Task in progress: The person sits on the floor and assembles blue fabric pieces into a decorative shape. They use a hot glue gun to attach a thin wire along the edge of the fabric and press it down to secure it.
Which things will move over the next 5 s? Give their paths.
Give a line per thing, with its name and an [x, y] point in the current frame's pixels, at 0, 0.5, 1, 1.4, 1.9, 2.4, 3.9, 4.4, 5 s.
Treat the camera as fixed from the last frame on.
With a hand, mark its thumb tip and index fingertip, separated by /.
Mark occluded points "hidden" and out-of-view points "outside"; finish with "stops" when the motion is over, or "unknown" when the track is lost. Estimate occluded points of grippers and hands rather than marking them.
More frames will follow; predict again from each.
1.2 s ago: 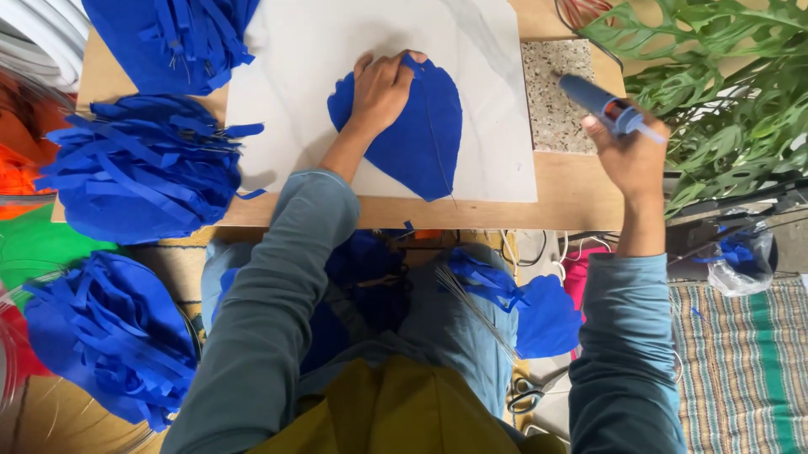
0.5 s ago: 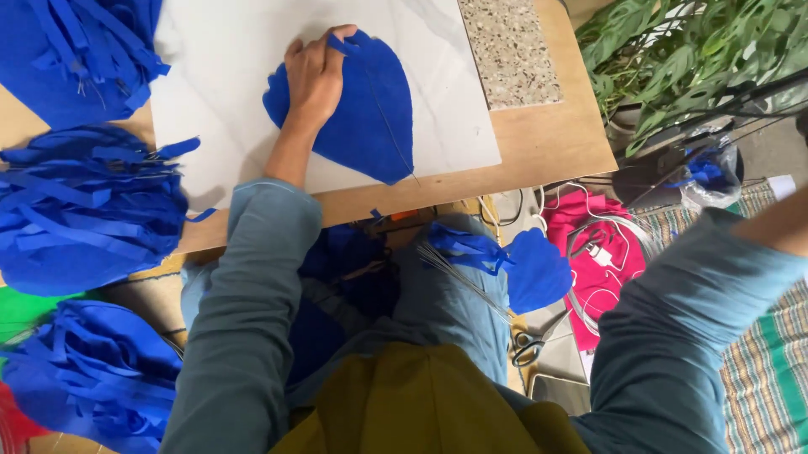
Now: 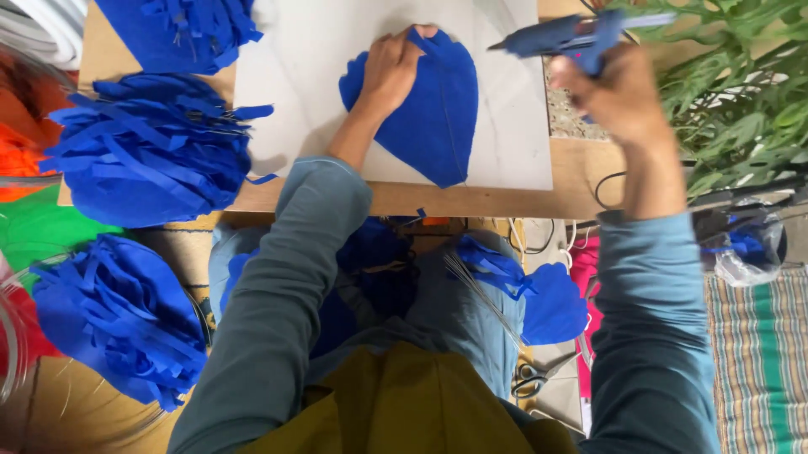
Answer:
blue hot glue gun: [574, 38] [485, 44] [486, 48] stops
narrow blue fabric strip: [420, 39] [439, 31] [372, 41] stops
left hand: [421, 33]/[436, 32] [409, 29]/[428, 33] [410, 28]/[429, 38] [414, 29]/[427, 48] [415, 31]/[425, 60] [416, 33]/[426, 52] [420, 35]/[425, 57] [418, 33]/[423, 64] [422, 35]/[429, 45]
right hand: [556, 67]/[559, 70] [472, 61]/[484, 89] [474, 56]/[491, 86] [471, 59]/[497, 91] [470, 58]/[487, 71] [467, 59]/[505, 88] [471, 52]/[491, 72] [467, 52]/[496, 74] [470, 54]/[504, 80]

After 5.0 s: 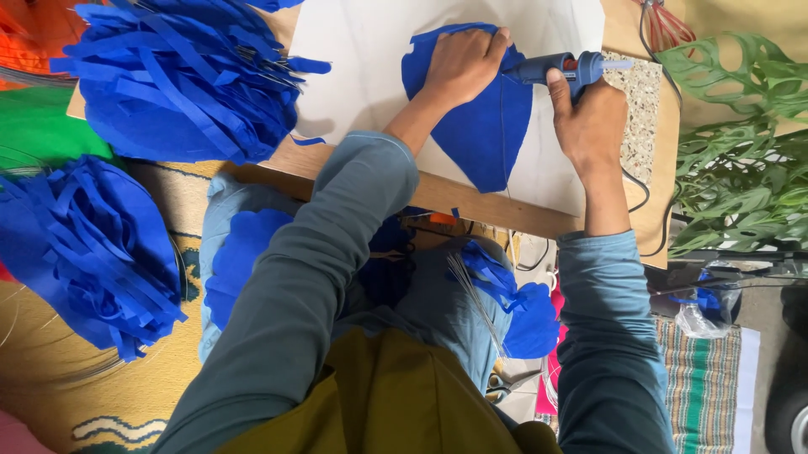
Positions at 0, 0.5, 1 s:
blue hot glue gun: [563, 71] [585, 66] [599, 74]
left hand: [504, 37]/[502, 49] [504, 35]/[489, 65] [504, 33]/[480, 75]
right hand: [552, 72]/[573, 105] [579, 68]/[573, 89] [635, 61]/[585, 92]

